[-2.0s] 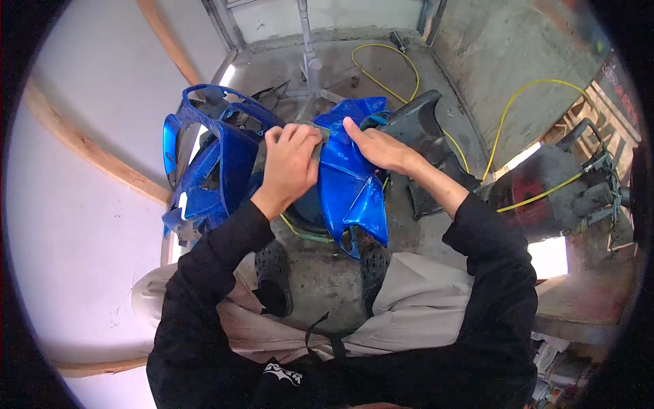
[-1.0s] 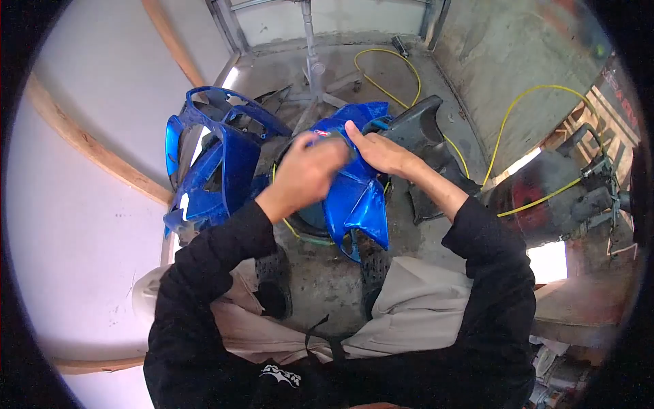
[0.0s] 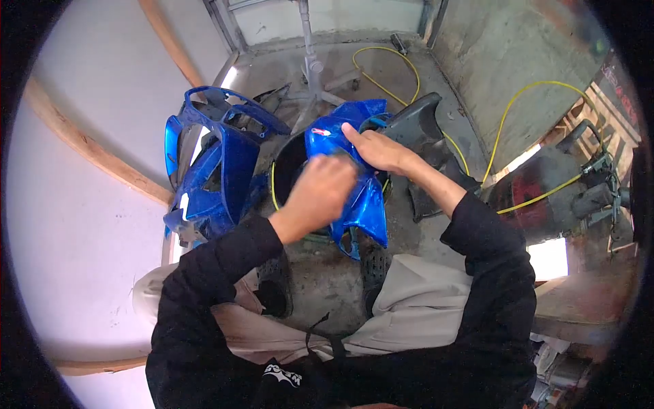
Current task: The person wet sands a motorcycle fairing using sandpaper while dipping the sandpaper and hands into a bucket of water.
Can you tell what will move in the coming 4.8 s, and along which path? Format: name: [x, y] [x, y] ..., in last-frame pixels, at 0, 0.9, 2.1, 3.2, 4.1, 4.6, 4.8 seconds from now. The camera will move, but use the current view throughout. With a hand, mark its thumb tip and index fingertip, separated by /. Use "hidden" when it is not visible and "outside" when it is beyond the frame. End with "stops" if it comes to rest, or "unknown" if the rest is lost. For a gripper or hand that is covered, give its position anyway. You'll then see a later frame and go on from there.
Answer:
folded gray sandpaper: [347, 162] [343, 167] [327, 147] [338, 165] [326, 152] [334, 160] [325, 149]
left hand: [340, 191]/[353, 175] [337, 194]/[353, 188] [323, 163]/[329, 149] [332, 187]/[345, 178] [322, 172]/[329, 164] [324, 174]/[338, 162] [316, 166]/[329, 154]

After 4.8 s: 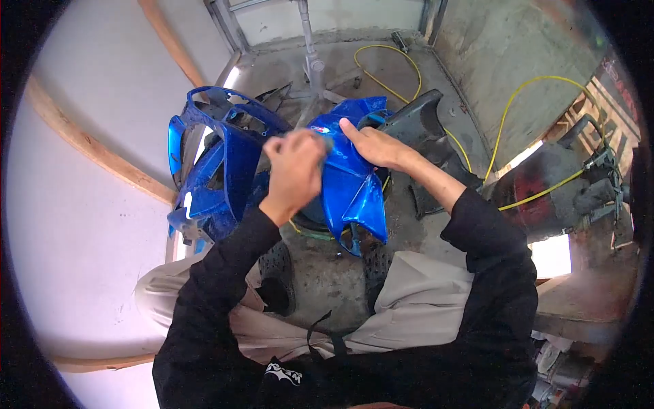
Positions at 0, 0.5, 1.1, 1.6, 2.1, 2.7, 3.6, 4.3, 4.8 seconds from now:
folded gray sandpaper: [324, 146] [335, 155] [317, 130] [344, 156] [337, 146] [343, 168] [333, 134] [336, 177] [318, 141]
left hand: [316, 163]/[328, 151] [328, 173]/[339, 162] [310, 147]/[321, 135] [326, 171]/[345, 163] [311, 153]/[335, 151] [328, 178]/[341, 173] [329, 153]/[333, 142] [317, 188]/[335, 169] [305, 149]/[320, 137]

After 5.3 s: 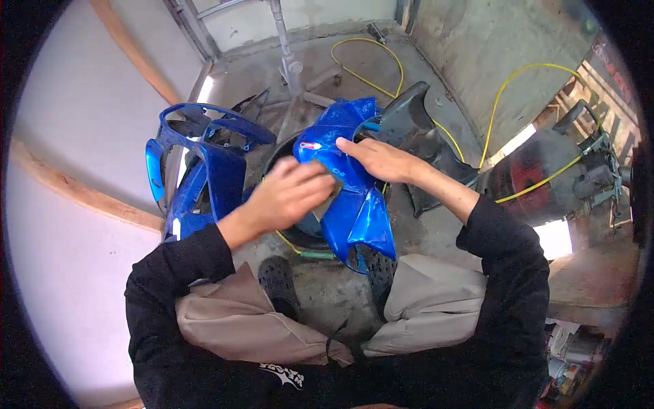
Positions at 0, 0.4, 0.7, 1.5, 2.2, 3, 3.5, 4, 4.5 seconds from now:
blue motorcycle fairing with red sticker: [345, 178] [341, 181] [341, 180] [341, 181] [345, 180] [347, 179] [344, 181] [359, 178] [346, 178]
folded gray sandpaper: [326, 190] [294, 153] [295, 155] [302, 160] [318, 181] [319, 179] [325, 174] [347, 194] [329, 158]
left hand: [311, 198]/[331, 184] [280, 164]/[295, 147] [282, 169]/[299, 149] [286, 170]/[305, 152] [300, 189]/[322, 179] [298, 188]/[323, 177] [309, 186]/[329, 171] [331, 201]/[351, 188] [315, 170]/[332, 155]
right hand: [340, 140]/[347, 162] [340, 145]/[349, 169] [341, 147]/[343, 162] [337, 139]/[351, 174] [339, 137]/[354, 168] [339, 137]/[356, 167] [339, 135]/[351, 166] [343, 134]/[353, 161] [339, 135]/[347, 165]

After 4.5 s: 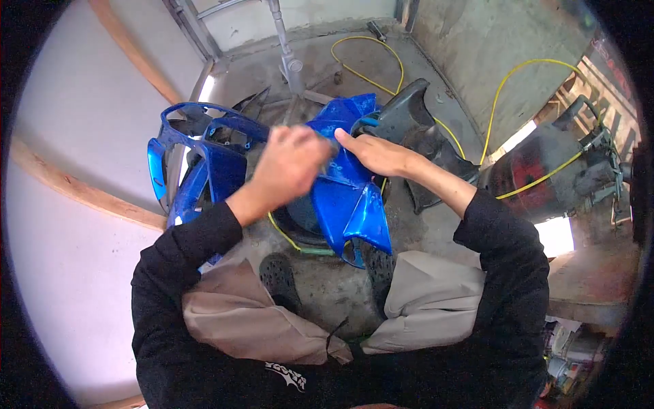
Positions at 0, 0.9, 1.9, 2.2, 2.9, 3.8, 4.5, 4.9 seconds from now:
folded gray sandpaper: [327, 153] [306, 184] hidden hidden [282, 120] [298, 129] [304, 178] [296, 167]
left hand: [313, 166]/[329, 151] [307, 192]/[309, 187] [320, 201]/[328, 192] [318, 193]/[331, 184] [284, 129]/[286, 122] [290, 128]/[315, 117] [296, 190]/[304, 186] [314, 196]/[317, 196]
right hand: [336, 131]/[346, 161] [342, 127]/[347, 165] [336, 129]/[351, 165] [338, 129]/[354, 168] [333, 127]/[344, 165] [329, 130]/[339, 161] [333, 149]/[359, 154] [333, 142]/[356, 149]

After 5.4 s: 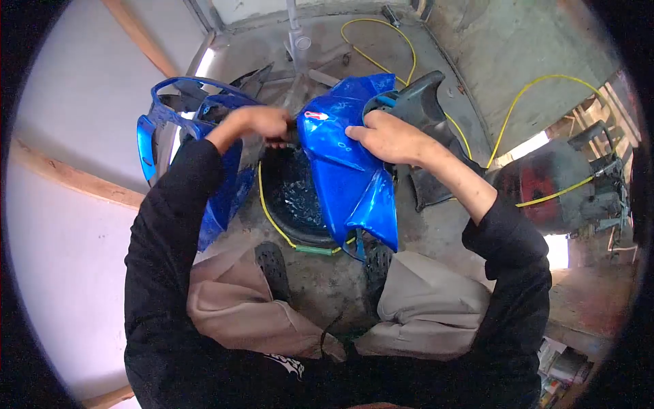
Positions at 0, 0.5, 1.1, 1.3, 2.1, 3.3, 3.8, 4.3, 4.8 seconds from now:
blue motorcycle fairing with red sticker: [345, 161] [343, 124] [345, 120] [348, 120] [350, 128] [339, 137] [341, 134] [340, 130] [336, 136]
folded gray sandpaper: [284, 136] [297, 61] [293, 91] [278, 146] [295, 174] [285, 160] [288, 148] [292, 131] [367, 98]
left hand: [287, 139]/[286, 145] [297, 57]/[300, 50] [298, 91]/[292, 88] [279, 151]/[279, 147] [300, 178]/[301, 181] [285, 160]/[286, 155] [309, 188]/[311, 186] [299, 132]/[295, 138] [363, 97]/[372, 92]
right hand: [345, 130]/[369, 139] [342, 103]/[364, 111] [343, 101]/[369, 115] [354, 101]/[375, 121] [355, 110]/[377, 127] [344, 125]/[357, 137] [344, 126]/[356, 139] [340, 129]/[353, 141] [334, 127]/[336, 118]

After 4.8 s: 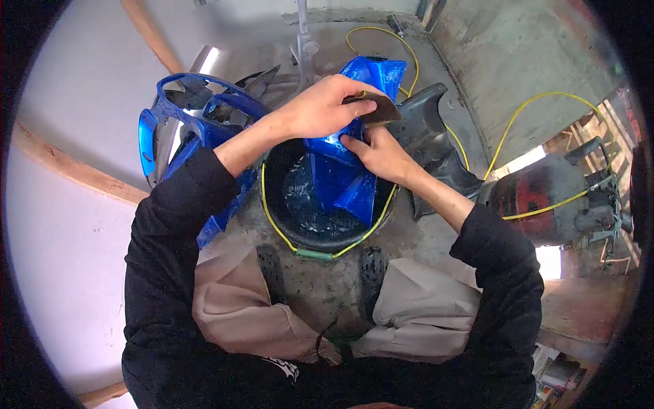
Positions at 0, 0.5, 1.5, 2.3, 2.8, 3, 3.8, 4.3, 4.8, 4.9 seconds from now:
blue motorcycle fairing with red sticker: [342, 143] [345, 140] [345, 141] [343, 145] [344, 142] [340, 135] [340, 114] stops
folded gray sandpaper: [376, 108] [284, 114] [292, 182] [375, 118] [333, 78] [316, 75] [302, 64] [297, 65] stops
left hand: [373, 107]/[381, 103] [289, 111]/[286, 113] [294, 188]/[291, 193] [356, 112]/[371, 107] [321, 81]/[342, 68] [305, 79]/[323, 65] [296, 66]/[310, 52] [292, 65]/[307, 52] stops
right hand: [342, 135]/[343, 125] [347, 142]/[353, 141] [348, 143]/[352, 143] [343, 145]/[344, 122] [344, 141]/[354, 143] [344, 131]/[355, 136] [339, 137]/[350, 117] [336, 137]/[345, 117] stops

